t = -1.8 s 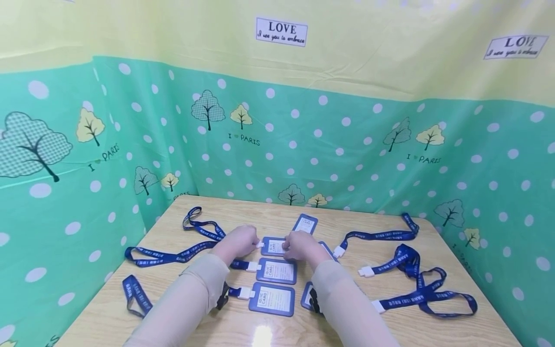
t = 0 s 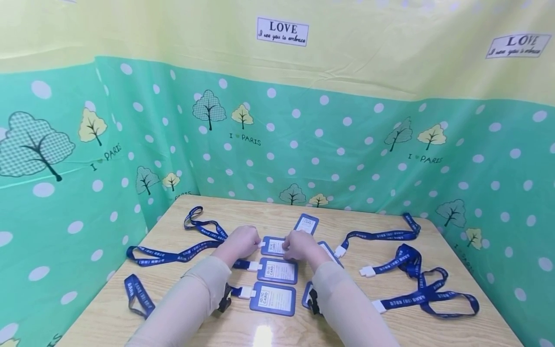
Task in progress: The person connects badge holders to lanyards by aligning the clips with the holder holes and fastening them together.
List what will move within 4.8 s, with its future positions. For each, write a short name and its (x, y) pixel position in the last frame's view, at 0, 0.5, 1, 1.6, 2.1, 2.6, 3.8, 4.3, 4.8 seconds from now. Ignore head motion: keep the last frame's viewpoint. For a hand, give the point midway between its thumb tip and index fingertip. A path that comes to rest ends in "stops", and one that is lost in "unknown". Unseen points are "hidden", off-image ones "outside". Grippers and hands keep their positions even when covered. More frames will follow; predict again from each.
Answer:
blue badge holder: (276, 246) (275, 246) (275, 246) (276, 250) (287, 261) stops
left hand: (255, 247) (255, 247) (255, 248) (254, 247) (256, 239) (264, 219) (293, 230) (303, 242) (309, 258)
right hand: (278, 254) (277, 254) (278, 255) (278, 254) (282, 240) (289, 227) (326, 228) (337, 243) (346, 259)

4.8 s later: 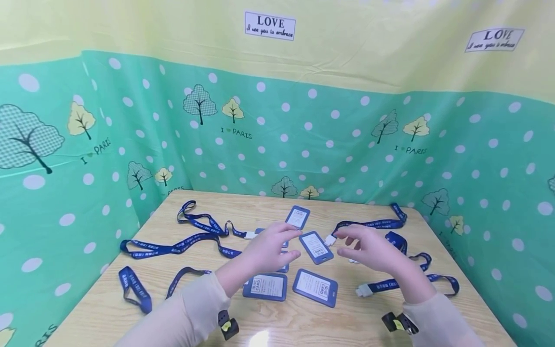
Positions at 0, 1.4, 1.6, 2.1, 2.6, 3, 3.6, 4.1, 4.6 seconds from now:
left hand: (299, 245) (311, 283) (311, 285) (312, 287) (310, 287) (309, 281) (317, 275) (319, 289) (314, 299)
right hand: (334, 246) (356, 287) (359, 293) (360, 297) (355, 297) stops

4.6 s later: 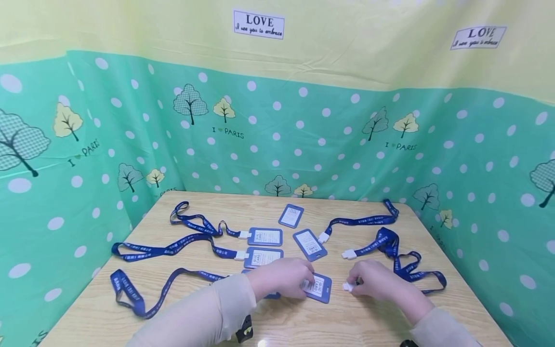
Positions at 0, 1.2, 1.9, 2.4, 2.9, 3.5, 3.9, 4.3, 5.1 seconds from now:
right hand: (348, 292) (348, 293) (349, 295) (342, 296) (341, 296) (335, 297) stops

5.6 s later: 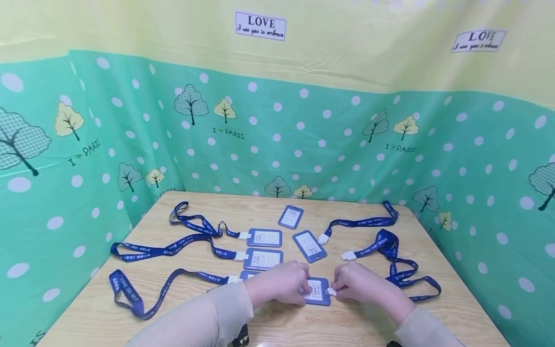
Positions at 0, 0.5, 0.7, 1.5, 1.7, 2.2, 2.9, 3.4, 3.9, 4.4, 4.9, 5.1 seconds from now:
left hand: (307, 303) (306, 303) (307, 303) (306, 303) (306, 303) (306, 303) (306, 303) (307, 303) (306, 303) (307, 303) (309, 298) (308, 289)
right hand: (331, 299) (331, 298) (330, 298) (330, 298) (330, 297) (328, 296) (328, 296) (329, 298) (330, 302) (329, 299) (327, 289) (326, 283)

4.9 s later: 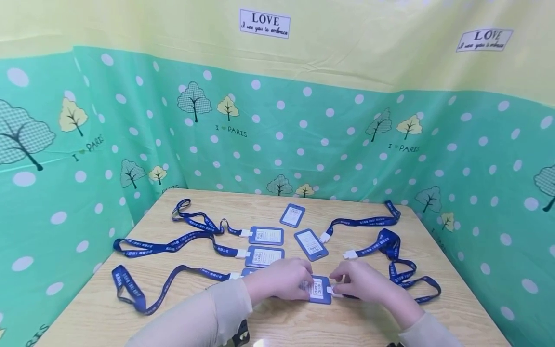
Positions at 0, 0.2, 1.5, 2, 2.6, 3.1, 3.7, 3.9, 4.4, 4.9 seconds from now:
blue lanyard with white clip: (401, 280) (391, 288) stops
left hand: (310, 296) (309, 287) (309, 236) (312, 229) (316, 227) (320, 230) (320, 235) (319, 240) (318, 244) (315, 247)
right hand: (328, 288) (328, 281) (343, 235) (351, 223) (359, 217) (362, 217) (363, 231) (360, 236) (352, 243) (348, 251)

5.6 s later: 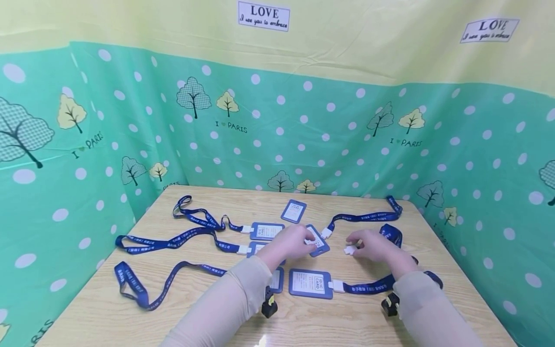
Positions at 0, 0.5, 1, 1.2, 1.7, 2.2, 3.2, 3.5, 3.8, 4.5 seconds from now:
left hand: (315, 246) (316, 249) (314, 252) (312, 254) (310, 259) (308, 262) (309, 250) (312, 237) (313, 234) (309, 244)
right hand: (347, 250) (346, 254) (344, 255) (343, 255) (341, 259) stops

